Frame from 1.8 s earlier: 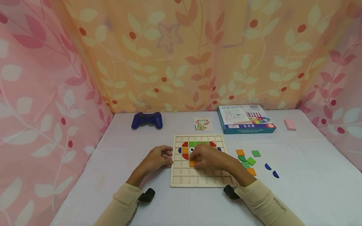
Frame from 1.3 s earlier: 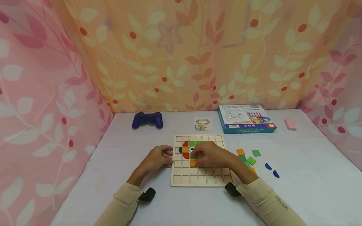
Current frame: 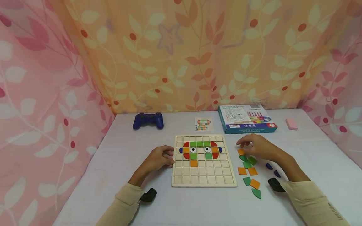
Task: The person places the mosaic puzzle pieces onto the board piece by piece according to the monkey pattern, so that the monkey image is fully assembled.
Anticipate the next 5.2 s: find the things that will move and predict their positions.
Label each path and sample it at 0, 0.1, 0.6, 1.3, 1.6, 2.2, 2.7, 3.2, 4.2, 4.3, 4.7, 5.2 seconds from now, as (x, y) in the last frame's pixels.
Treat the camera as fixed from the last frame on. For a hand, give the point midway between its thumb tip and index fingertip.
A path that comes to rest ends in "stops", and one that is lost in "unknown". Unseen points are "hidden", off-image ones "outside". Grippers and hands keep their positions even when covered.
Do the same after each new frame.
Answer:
orange square tile: (241, 152) (241, 152) (241, 151) (229, 155) (219, 158) (205, 162) (202, 164) stops
right hand: (239, 150) (241, 151) (240, 153) (227, 157) (217, 161) (203, 163) (200, 164) (213, 163) (236, 172) stops

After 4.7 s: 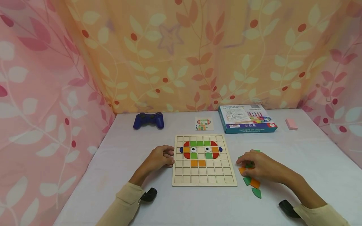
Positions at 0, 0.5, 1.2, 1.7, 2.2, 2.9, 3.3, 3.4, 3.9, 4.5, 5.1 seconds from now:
orange square tile: (242, 170) (241, 168) (221, 167) (209, 168) (204, 170) stops
right hand: (238, 171) (239, 171) (219, 170) (207, 171) (201, 173) (201, 173) (208, 172) (212, 171) (235, 168) (251, 172) (251, 173)

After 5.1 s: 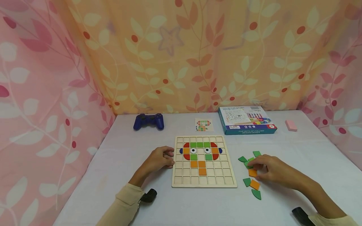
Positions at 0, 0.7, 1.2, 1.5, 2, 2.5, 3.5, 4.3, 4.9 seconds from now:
orange square tile: (252, 173) (235, 171) (218, 174) (210, 176) (205, 179) stops
right hand: (251, 174) (233, 175) (215, 177) (208, 180) (203, 181) (203, 182) (217, 176) (242, 168) (255, 162)

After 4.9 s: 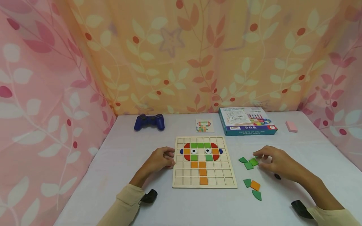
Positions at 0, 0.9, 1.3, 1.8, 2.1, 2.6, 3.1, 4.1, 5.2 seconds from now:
green square tile: (248, 166) (248, 166) (248, 166) (248, 166) (248, 166) (238, 164) (218, 166) (197, 178) (195, 180)
right hand: (255, 163) (252, 164) (252, 165) (248, 168) (247, 168) (236, 167) (218, 169) (195, 182) (211, 175)

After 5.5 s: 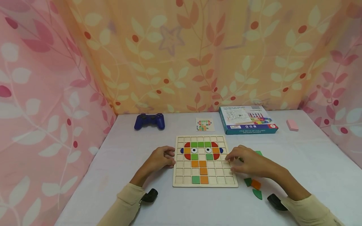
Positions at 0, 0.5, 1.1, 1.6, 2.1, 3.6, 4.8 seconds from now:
green square tile: (259, 153) (259, 153) (259, 153) (259, 154) (259, 154) (211, 164) (195, 170)
right hand: (227, 167) (246, 156) (255, 155) (258, 155) (257, 156) (209, 167) (193, 173)

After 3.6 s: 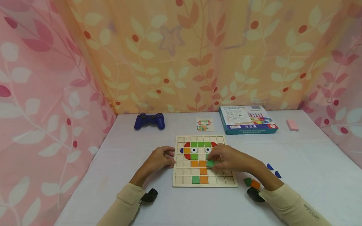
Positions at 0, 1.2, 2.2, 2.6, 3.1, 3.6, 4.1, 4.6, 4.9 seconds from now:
green square tile: (210, 164) (195, 170) stops
right hand: (209, 167) (193, 173) (206, 169) (224, 165) (244, 164) (251, 165) (243, 163) (237, 165) (238, 165)

